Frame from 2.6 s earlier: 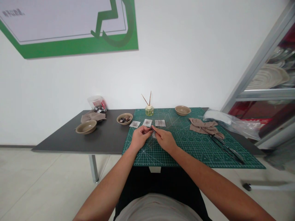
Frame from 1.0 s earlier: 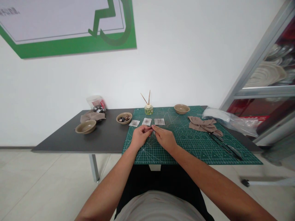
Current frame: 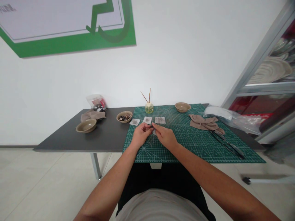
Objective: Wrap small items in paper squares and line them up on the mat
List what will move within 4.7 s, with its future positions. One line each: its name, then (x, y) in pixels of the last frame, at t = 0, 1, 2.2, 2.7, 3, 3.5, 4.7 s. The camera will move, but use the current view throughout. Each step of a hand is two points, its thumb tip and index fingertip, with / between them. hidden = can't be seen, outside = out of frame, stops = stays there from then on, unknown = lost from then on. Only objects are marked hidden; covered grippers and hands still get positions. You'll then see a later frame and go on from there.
right hand: (157, 131)/(150, 124) (157, 131)/(150, 125) (156, 131)/(150, 125) (156, 131)/(148, 126) (156, 132)/(148, 126) (157, 130)/(151, 124) (155, 129)/(153, 128)

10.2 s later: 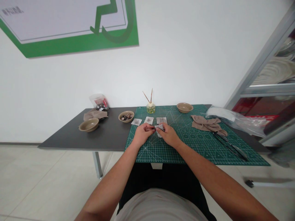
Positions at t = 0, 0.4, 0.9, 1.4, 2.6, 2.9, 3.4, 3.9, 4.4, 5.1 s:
small dark stone: (153, 128) (154, 129) (153, 129) (153, 129) (156, 134) stops
left hand: (155, 131)/(153, 129) (156, 132)/(154, 129) (155, 132)/(154, 128) (153, 126)/(152, 125) (161, 138)/(161, 131) (161, 138)/(161, 134) (161, 138)/(161, 134) (161, 138)/(161, 135) (159, 137)/(160, 133) (161, 140)/(160, 135)
right hand: (157, 128)/(158, 129) (156, 130)/(156, 129) (156, 130)/(156, 130) (157, 131)/(156, 122) (162, 135)/(160, 135) (162, 136)/(160, 135) (162, 137)/(160, 137) (163, 138)/(160, 131) (161, 136)/(159, 135) (162, 135)/(163, 137)

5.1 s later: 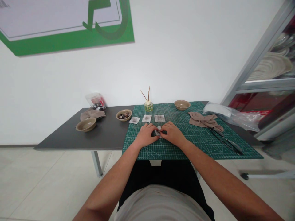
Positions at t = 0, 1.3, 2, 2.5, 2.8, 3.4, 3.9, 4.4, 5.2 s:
small gray paper square: (159, 132) (161, 131) (166, 124) (170, 119) (172, 116) stops
larger gray paper square: (159, 118) (159, 118) (159, 118) (162, 116) (159, 121) (154, 124) stops
small dark stone: (154, 133) (154, 131) (150, 129) (149, 127) stops
left hand: (159, 137)/(158, 132) (157, 133)/(158, 131) (154, 130)/(155, 129) (152, 129)/(154, 126) (152, 125)/(151, 123) (151, 125)/(148, 125) (151, 126)/(150, 124) stops
right hand: (160, 133)/(161, 135) (161, 138)/(160, 131) (162, 118)/(162, 114) (161, 118)/(161, 115) (158, 120)/(157, 119) (155, 126)/(149, 123) (154, 125)/(152, 124) stops

